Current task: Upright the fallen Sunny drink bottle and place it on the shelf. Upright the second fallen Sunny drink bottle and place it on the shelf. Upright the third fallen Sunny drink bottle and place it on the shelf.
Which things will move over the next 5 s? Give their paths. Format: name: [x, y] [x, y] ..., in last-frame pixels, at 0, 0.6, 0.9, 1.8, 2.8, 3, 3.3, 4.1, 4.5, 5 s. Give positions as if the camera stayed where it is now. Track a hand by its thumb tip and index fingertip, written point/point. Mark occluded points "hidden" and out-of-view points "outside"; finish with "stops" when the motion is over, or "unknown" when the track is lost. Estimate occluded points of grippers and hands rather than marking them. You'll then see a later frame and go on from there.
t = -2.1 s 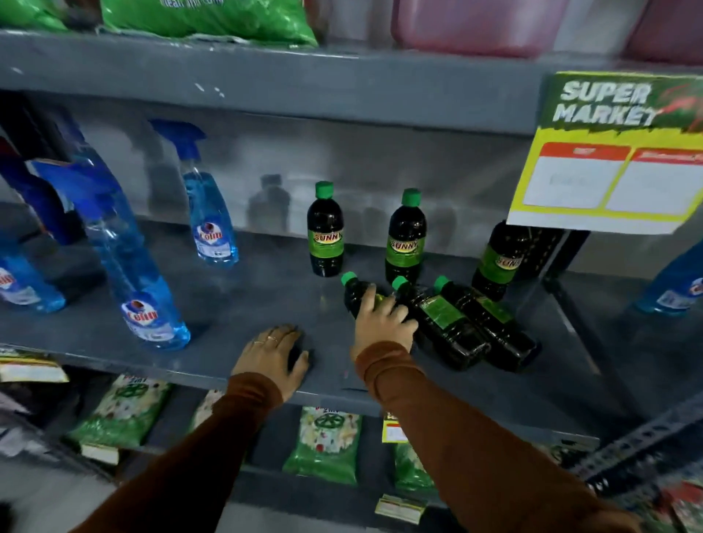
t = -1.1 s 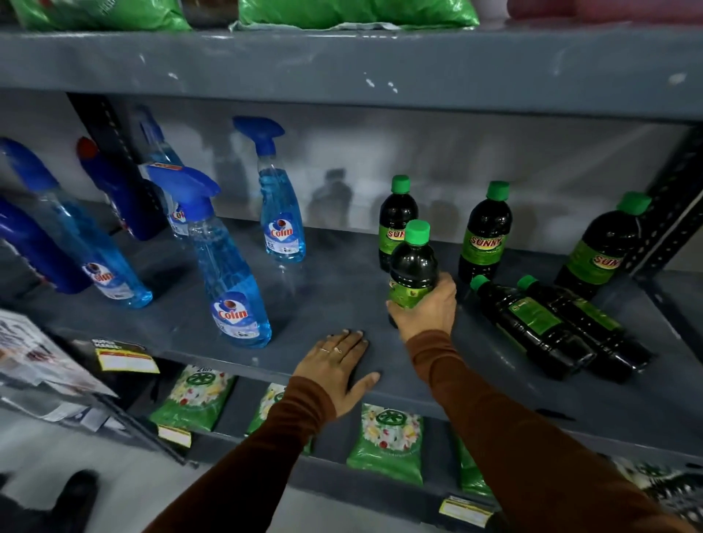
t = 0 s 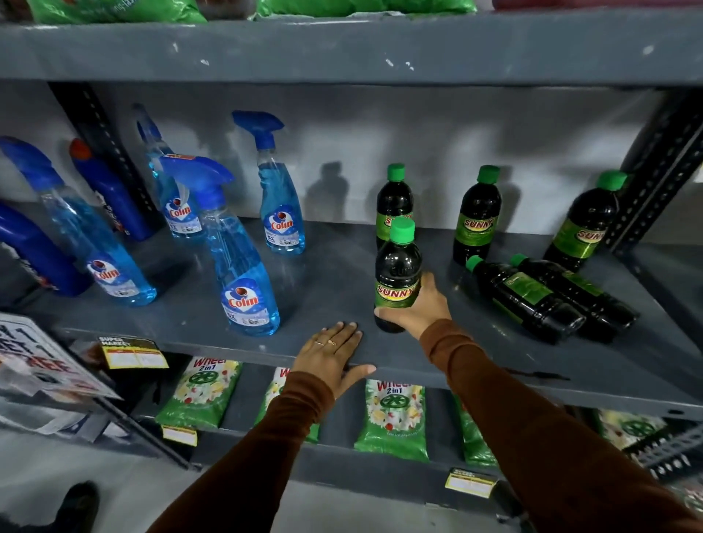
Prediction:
dark Sunny bottle with green cap: [397, 277] [402, 307] stops
dark Sunny bottle with green cap: [527, 298] [527, 298] [527, 298] [507, 264] [508, 267] [506, 268] [507, 279] [530, 325] stops
left hand: [371, 353]/[351, 347] [373, 354]/[349, 348] [386, 372]/[352, 338] [395, 372]/[356, 337] [391, 375]/[360, 327] [388, 373]/[360, 328] [388, 374]/[360, 325] [391, 371]/[360, 323] [396, 365]/[351, 353] [393, 362]/[351, 354]
right hand: [377, 312]/[408, 284] [380, 356]/[409, 303] [457, 328]/[454, 292] [484, 290]/[525, 263] [475, 290]/[537, 274] [470, 291]/[528, 280] [479, 310]/[525, 290] [544, 361]/[551, 331] [556, 310]/[580, 293] [555, 299]/[556, 293]

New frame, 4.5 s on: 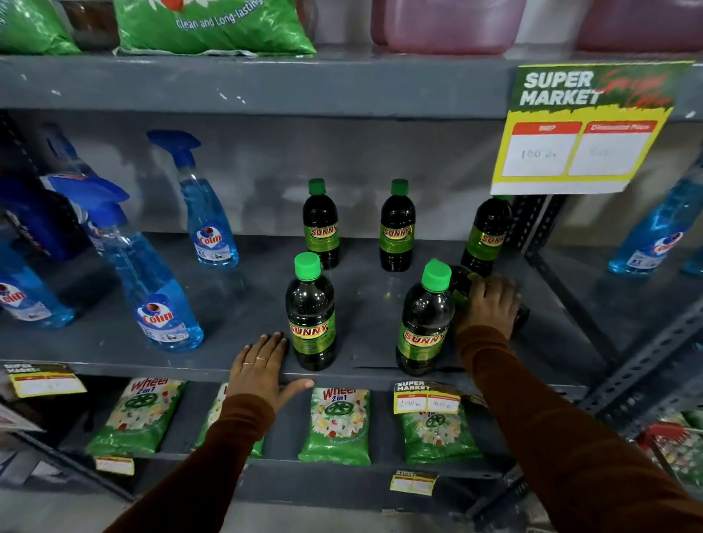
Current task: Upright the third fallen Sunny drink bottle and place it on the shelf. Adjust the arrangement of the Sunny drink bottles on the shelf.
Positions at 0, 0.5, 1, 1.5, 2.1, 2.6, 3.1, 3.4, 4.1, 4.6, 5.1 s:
dark Sunny bottle with green cap: [487, 299] [469, 287] [497, 277] [503, 277] [514, 284] [535, 319] [537, 326] stops
left hand: [312, 368]/[277, 361] [309, 365]/[277, 362] [312, 367]/[276, 359] [314, 370]/[279, 350] [314, 377]/[280, 343] [310, 374]/[283, 333] [286, 346]/[281, 346] [247, 319]/[282, 321] [274, 353]/[297, 359] [370, 318]/[398, 308] [379, 361]/[410, 382]
right hand: [460, 306]/[479, 290] [457, 297]/[460, 291] [455, 291]/[516, 286] [467, 293]/[539, 296] [478, 311]/[532, 304] [497, 350]/[551, 335] [476, 378]/[503, 381] [349, 341]/[351, 330] [434, 356]/[412, 380] [451, 328]/[432, 334] [546, 377]/[526, 373]

